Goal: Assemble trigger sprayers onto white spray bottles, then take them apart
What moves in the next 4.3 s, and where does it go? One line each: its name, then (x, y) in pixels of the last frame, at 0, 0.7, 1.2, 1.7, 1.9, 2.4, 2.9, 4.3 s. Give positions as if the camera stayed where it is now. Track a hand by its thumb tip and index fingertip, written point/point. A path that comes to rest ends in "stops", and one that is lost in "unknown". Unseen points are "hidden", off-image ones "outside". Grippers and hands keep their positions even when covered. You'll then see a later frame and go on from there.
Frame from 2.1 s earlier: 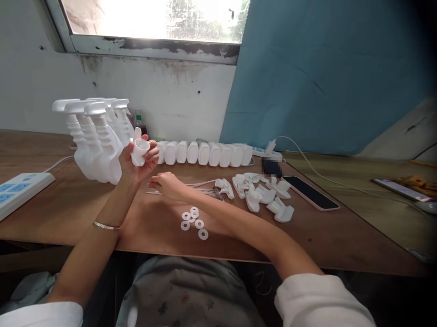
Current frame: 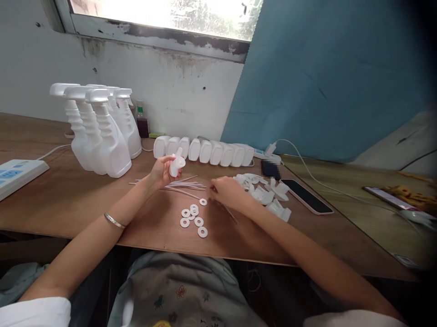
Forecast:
white trigger sprayer head: (177, 163) (184, 178) (187, 181) (186, 184) (186, 187) (188, 187) (183, 173) (193, 186)
metal awl tool: (227, 208) (228, 172) (202, 203) (219, 179) (221, 180) (214, 182) (220, 179) (202, 194)
white ring washer: hidden (184, 179) (187, 181) (186, 183) (187, 187) (189, 191) (194, 195) hidden
left hand: (178, 160)/(184, 159) (190, 174)/(196, 175) (192, 176)/(196, 179) (192, 182)/(194, 185) (194, 184)/(197, 188) (193, 186)/(190, 186) (185, 174)/(182, 170) (199, 179)/(202, 183)
right hand: (214, 186)/(214, 190) (224, 171)/(230, 170) (203, 203)/(202, 206) (216, 177)/(218, 177) (216, 179)/(220, 178) (212, 181)/(214, 181) (216, 176)/(218, 179) (198, 199)/(193, 185)

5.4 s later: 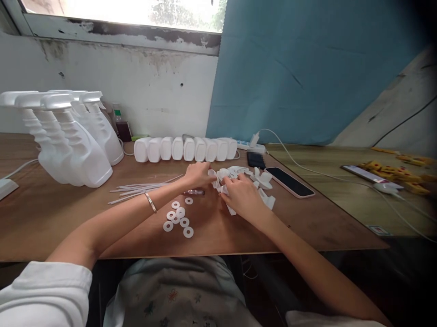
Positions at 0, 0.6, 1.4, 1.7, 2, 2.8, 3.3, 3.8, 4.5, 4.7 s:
white spray bottle: (91, 161) (91, 161) (91, 161) (89, 159) (95, 160) (146, 197) (163, 191) (154, 194) (127, 211) (64, 199)
white trigger sprayer head: (57, 103) (57, 103) (57, 103) (56, 102) (88, 97) (214, 163) (223, 160) (219, 160) (216, 166) (225, 165)
thin white dip tube: hidden hidden hidden hidden hidden hidden hidden hidden (200, 174) (180, 173)
left hand: (215, 178)/(210, 172) (227, 176)/(216, 170) (93, 141)/(57, 129) (96, 167)/(73, 163) (102, 168)/(85, 167) (117, 187)/(126, 192) (132, 212)/(133, 190) (126, 201)/(108, 178) (108, 224)/(93, 207) (44, 203)/(22, 196)
right hand: (223, 192)/(224, 187) (223, 186)/(224, 180) (181, 197)/(184, 201) (174, 201)/(176, 204) (167, 201)/(167, 188) (212, 154)/(196, 162) (222, 152)/(204, 158) (214, 153)/(198, 161) (202, 159)/(199, 167) (211, 156)/(207, 163)

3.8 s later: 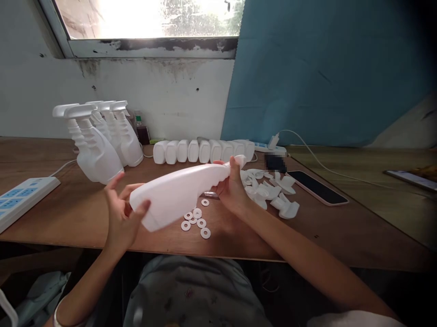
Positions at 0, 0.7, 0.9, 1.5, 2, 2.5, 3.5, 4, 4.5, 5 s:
white spray bottle: (174, 193) (151, 208) (99, 194) (125, 136) (140, 151) (145, 156) stops
white trigger sprayer head: (238, 163) (235, 168) (244, 167) (246, 170) (243, 172) (240, 173) (239, 149) (172, 152) (171, 160) (175, 158)
thin white dip tube: hidden (217, 176) (197, 174) (188, 181) (190, 183) (188, 184) (183, 195) (195, 216) (190, 222) (200, 222)
left hand: (150, 198)/(134, 177) (136, 219)/(124, 202) (86, 197)/(70, 190) (131, 139)/(114, 130) (139, 157)/(148, 156) (142, 170)/(151, 165) (158, 143)/(154, 131) (183, 151)/(191, 156) (176, 157)/(182, 160) (179, 153)/(185, 155)
right hand: (232, 155)/(216, 163) (220, 162)/(217, 170) (229, 158)/(225, 166) (230, 161)/(225, 169) (227, 163)/(222, 171) (224, 165)/(219, 173) (220, 154)/(216, 155) (172, 165)/(176, 179) (174, 172)/(177, 183) (180, 168)/(186, 180)

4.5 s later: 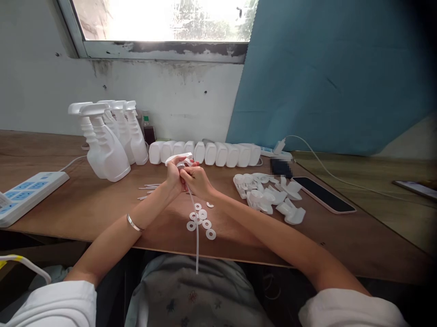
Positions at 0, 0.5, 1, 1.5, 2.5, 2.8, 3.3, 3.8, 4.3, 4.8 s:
metal awl tool: (214, 195) (214, 195) (214, 195) (214, 195) (235, 172) (221, 187) (224, 186) (231, 172) (230, 176) (217, 191)
white trigger sprayer head: (180, 161) (184, 159) (165, 124) (180, 151) (188, 169) (197, 173) stops
thin white dip tube: (197, 223) (208, 223) (198, 199) (187, 185) hidden hidden hidden hidden hidden hidden
white ring washer: hidden hidden hidden hidden (189, 169) (197, 173) stops
left hand: (185, 158)/(190, 161) (188, 154)/(194, 156) (170, 117)/(178, 120) (187, 143)/(186, 148) (188, 164)/(194, 167) (197, 170)/(203, 174) (197, 174)/(204, 176) (197, 174)/(202, 177) (196, 174)/(198, 178) (197, 171)/(198, 174)
right hand: (182, 172)/(185, 184) (189, 169)/(195, 181) (211, 156)/(205, 168) (208, 177)/(211, 170) (234, 173)/(237, 171) (215, 192)/(217, 189) (217, 188)/(219, 186) (231, 170)/(233, 171) (226, 177)/(228, 177) (214, 195)/(212, 196)

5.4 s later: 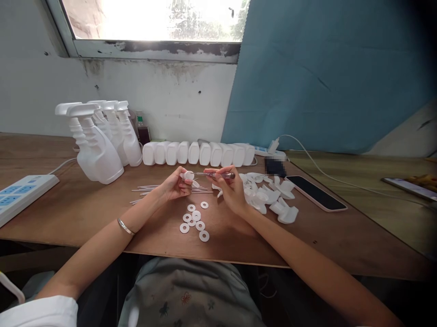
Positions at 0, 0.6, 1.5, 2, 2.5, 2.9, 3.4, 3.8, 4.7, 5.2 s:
metal awl tool: (218, 175) (205, 191) (218, 174) (216, 176) (215, 198) (213, 208) (213, 210) (198, 221) stops
white trigger sprayer head: (188, 176) (189, 174) (191, 175) (186, 174) (186, 172) (187, 175) (187, 172) (197, 176) (224, 181) (227, 182)
white ring washer: (189, 175) (190, 172) (190, 174) (192, 184) (194, 193) (194, 203) (189, 210) (189, 210) hidden hidden
left hand: (190, 172)/(186, 176) (189, 170)/(188, 174) (191, 170)/(185, 176) (193, 175)/(188, 173) (192, 178)/(190, 172) (190, 181)/(188, 174) (186, 181)/(193, 164) (196, 180)/(192, 168) (219, 184)/(227, 180) (218, 184)/(227, 172)
right hand: (218, 174)/(221, 175) (204, 197)/(201, 198) (221, 173)/(223, 174) (221, 171)/(221, 174) (206, 188)/(205, 189) (202, 199)/(198, 200) (205, 199)/(203, 200) (209, 190)/(207, 186) (233, 178)/(234, 174) (236, 171)/(235, 168)

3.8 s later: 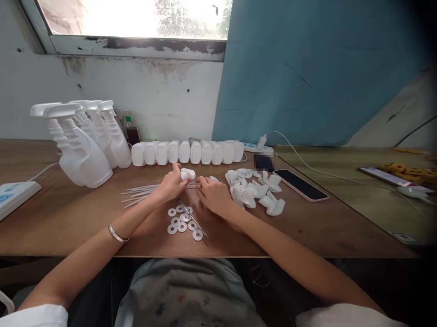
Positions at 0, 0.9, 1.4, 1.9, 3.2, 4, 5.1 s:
white trigger sprayer head: (187, 174) (214, 178) stops
white spray bottle: (120, 147) (120, 147) (120, 147) (120, 147) (127, 121) (192, 170) (175, 166)
white trigger sprayer head with dip tube: (106, 105) (106, 105) (106, 105) (106, 105) (141, 68) (257, 164) (239, 167)
left hand: (187, 179)/(182, 167) (210, 182)/(217, 177) (209, 181)/(217, 169) (180, 170)/(182, 162) (130, 141)/(120, 133) (170, 190)/(163, 168) (159, 159)/(156, 155)
right hand: (199, 188)/(198, 185) (223, 174)/(224, 170) (225, 168)/(224, 165) (217, 169)/(213, 165) (195, 185)/(195, 177) (251, 150)/(227, 153) (227, 158)/(215, 160)

